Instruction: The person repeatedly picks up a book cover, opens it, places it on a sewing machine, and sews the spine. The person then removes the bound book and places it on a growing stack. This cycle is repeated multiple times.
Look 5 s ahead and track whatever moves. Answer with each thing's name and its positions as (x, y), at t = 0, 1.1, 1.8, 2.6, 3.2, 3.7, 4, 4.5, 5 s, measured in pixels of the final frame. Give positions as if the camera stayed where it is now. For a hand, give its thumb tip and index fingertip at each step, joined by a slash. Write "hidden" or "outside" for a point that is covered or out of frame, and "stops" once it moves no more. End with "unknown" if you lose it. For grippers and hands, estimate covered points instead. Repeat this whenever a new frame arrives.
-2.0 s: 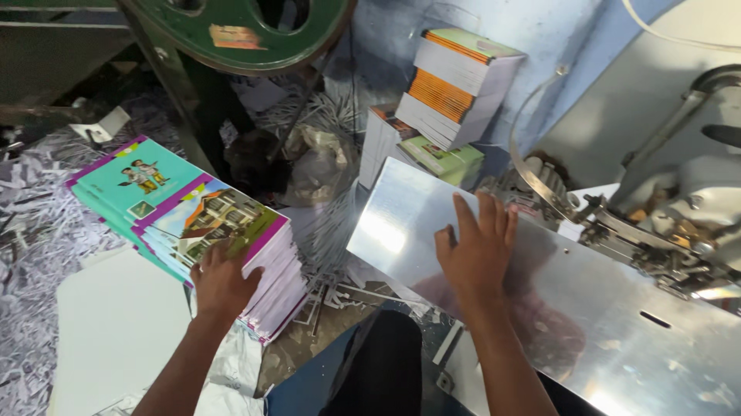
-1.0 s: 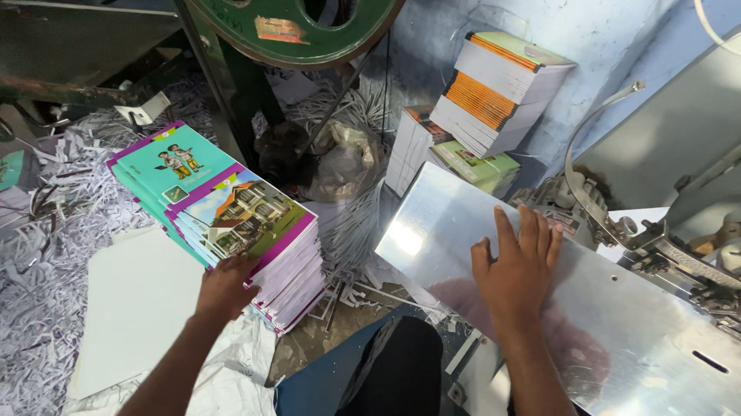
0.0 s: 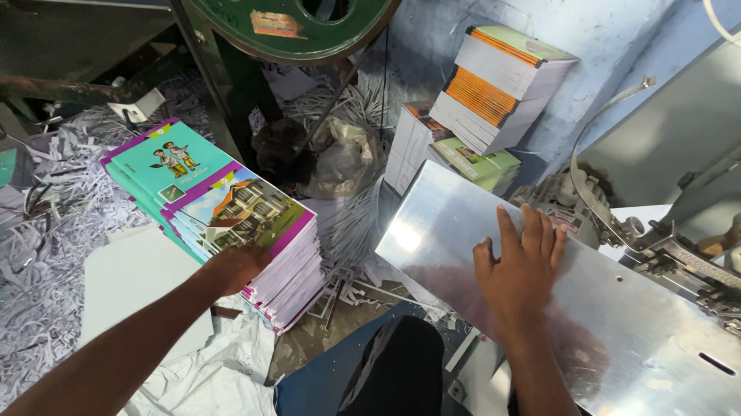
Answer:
long teal, blue and purple booklet: (205, 186) (203, 191) (213, 205) (225, 212) (234, 213) (231, 213) (231, 211) (250, 207) (302, 217)
left hand: (250, 270)/(266, 256) (229, 305)/(258, 263) (269, 307)/(278, 287) (302, 255)/(306, 231) (313, 220)/(321, 204) (315, 221)/(322, 214) (314, 218)/(322, 210) (336, 213)/(342, 207) (384, 222)/(387, 216)
right hand: (488, 239)/(501, 210) (439, 255)/(442, 235) (311, 280)/(312, 287) (315, 290)/(319, 278) (329, 287)/(331, 272) (326, 290)/(339, 255) (322, 279)/(331, 250) (345, 282)/(342, 281) (410, 297)/(409, 287)

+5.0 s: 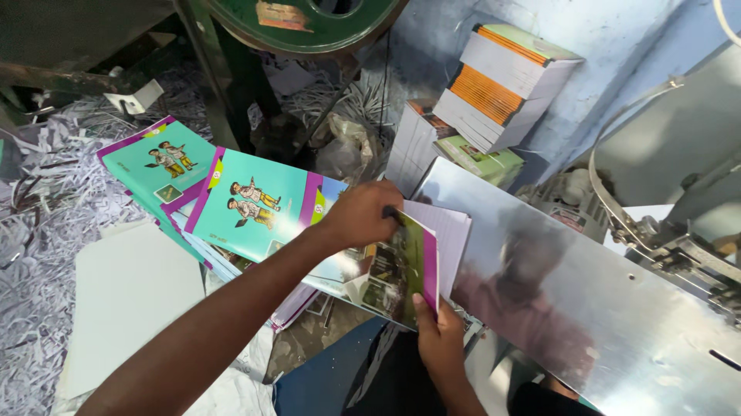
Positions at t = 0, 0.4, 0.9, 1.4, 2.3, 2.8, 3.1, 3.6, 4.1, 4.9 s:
long teal, blue and purple booklet: (310, 216) (354, 232) (399, 258) (407, 263) (396, 235) (394, 233) (401, 237) (380, 236) (333, 188) (357, 143)
left hand: (392, 221)/(395, 215) (339, 192)/(348, 183) (320, 194)/(317, 180) (296, 176)/(291, 161) (204, 174)/(200, 144) (229, 140)/(227, 123) (244, 136)/(242, 120) (234, 121)/(233, 101) (178, 78)/(174, 59) (225, 40)/(221, 22)
right hand: (417, 297)/(416, 286) (491, 316)/(485, 307) (566, 350)/(559, 334) (582, 352)/(570, 335) (644, 354)/(594, 333) (680, 349)/(649, 331) (662, 350)/(656, 335) (597, 351)/(587, 327) (528, 321)/(522, 291) (526, 271)/(513, 256)

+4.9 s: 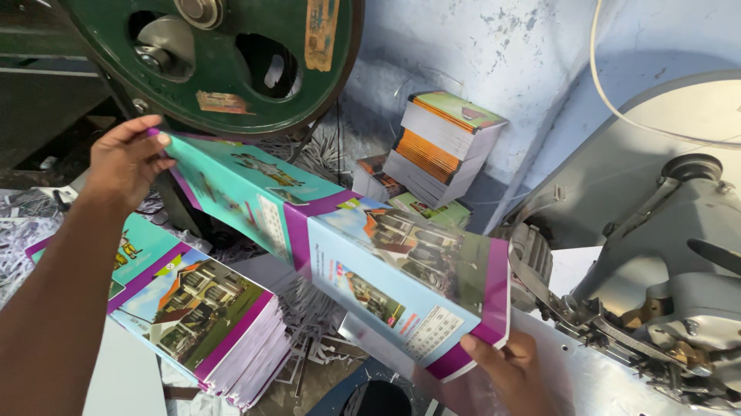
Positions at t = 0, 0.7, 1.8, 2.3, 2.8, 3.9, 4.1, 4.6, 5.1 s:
long teal, blue and purple booklet: (298, 229) (312, 224) (317, 255) (359, 283) (405, 309) (466, 341) (469, 347) (478, 349) (482, 351)
left hand: (162, 138)/(158, 122) (181, 130)/(178, 116) (203, 161)/(201, 148) (264, 184)/(262, 173) (308, 203)/(308, 194) (359, 223)/(357, 215) (362, 226)/(360, 216) (367, 227)/(364, 218) (372, 227)/(368, 217)
right hand: (471, 342)/(459, 325) (484, 303)/(469, 288) (473, 317)/(466, 310) (513, 336)/(530, 350) (579, 367)/(601, 373) outside/(708, 397) outside/(718, 397) outside/(735, 405) outside

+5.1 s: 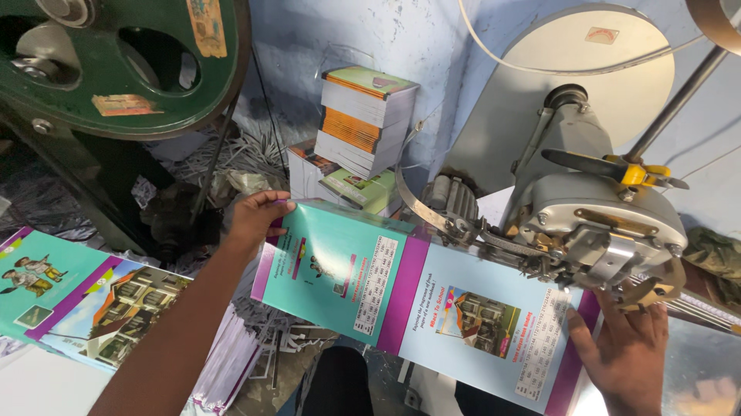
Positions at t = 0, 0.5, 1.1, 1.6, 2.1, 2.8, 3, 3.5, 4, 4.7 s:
long teal, blue and purple booklet: (403, 295) (409, 297) (424, 302) (447, 309) (456, 310) (468, 316) (475, 319) (494, 326) (501, 329) (504, 329)
left hand: (291, 205)/(288, 197) (294, 207)/(291, 198) (309, 213)/(303, 203) (328, 221)/(322, 204) (335, 223)/(329, 206) (344, 228)/(338, 209) (350, 230)/(343, 211) (367, 236)/(361, 218) (373, 238)/(367, 219) (374, 239)/(373, 218)
right hand: (568, 325)/(599, 286) (562, 314)/(609, 288) (581, 327)/(590, 287) (609, 330)/(623, 301) (620, 329)/(635, 306) (565, 313)/(596, 284) (564, 314)/(584, 282) (585, 321)/(607, 296) (595, 323)/(616, 301) (594, 324)/(617, 299)

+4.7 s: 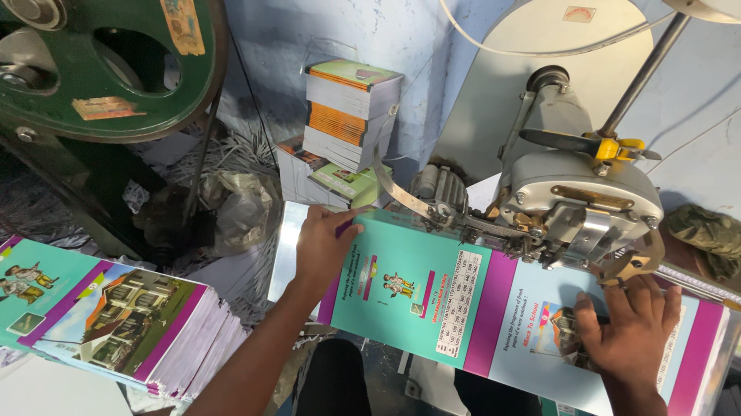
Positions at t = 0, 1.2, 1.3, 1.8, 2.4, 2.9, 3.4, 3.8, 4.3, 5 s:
long teal, blue and purple booklet: (491, 313) (552, 332) (553, 332) (563, 336) (563, 335) (569, 337) (597, 345) (619, 351) (637, 355) (658, 356)
left hand: (360, 231)/(357, 210) (396, 258)/(400, 240) (398, 259)/(402, 240) (402, 257)/(409, 246) (403, 256)/(409, 245) (407, 256)/(414, 245) (431, 266)/(442, 256) (447, 270)/(459, 259) (462, 272)/(472, 263) (473, 276)/(484, 265)
right hand: (581, 304)/(603, 278) (559, 299)/(573, 262) (558, 300)/(572, 261) (565, 300)/(576, 263) (563, 300)/(577, 264) (569, 301)/(585, 268) (550, 300)/(565, 265) (568, 305)/(582, 265) (585, 309)/(601, 282) (565, 300)/(591, 270)

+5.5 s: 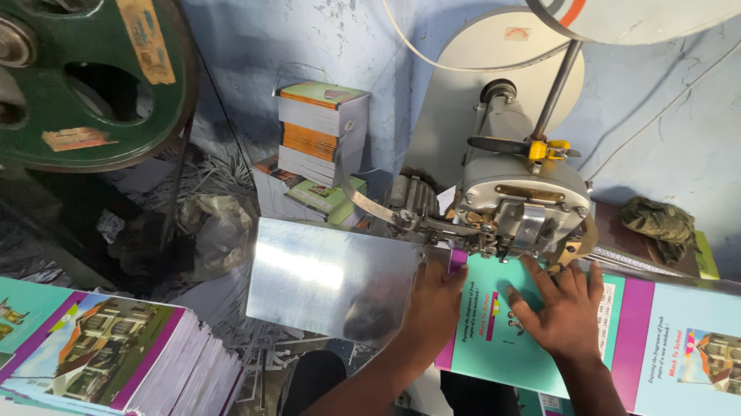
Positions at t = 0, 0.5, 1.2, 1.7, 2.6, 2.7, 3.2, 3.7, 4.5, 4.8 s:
long teal, blue and purple booklet: (630, 343) (640, 347) (648, 343) (648, 336) (651, 343) (654, 343) (652, 347) (653, 341) (702, 350) outside
left hand: (459, 287)/(465, 268) (465, 292)/(472, 270) (470, 292)/(479, 269) (471, 290)/(482, 266) (475, 295)/(485, 270) (476, 298)/(486, 271) (482, 305)/(488, 273) (489, 312)/(489, 272) (511, 339)/(516, 316) (592, 398)/(580, 360)
right hand: (509, 297)/(527, 256) (515, 299)/(534, 257) (524, 297)/(542, 257) (526, 292)/(544, 255) (635, 322)/(608, 260) (645, 307)/(622, 266) (670, 311)/(630, 266) (655, 299)/(651, 279) outside/(738, 300) outside

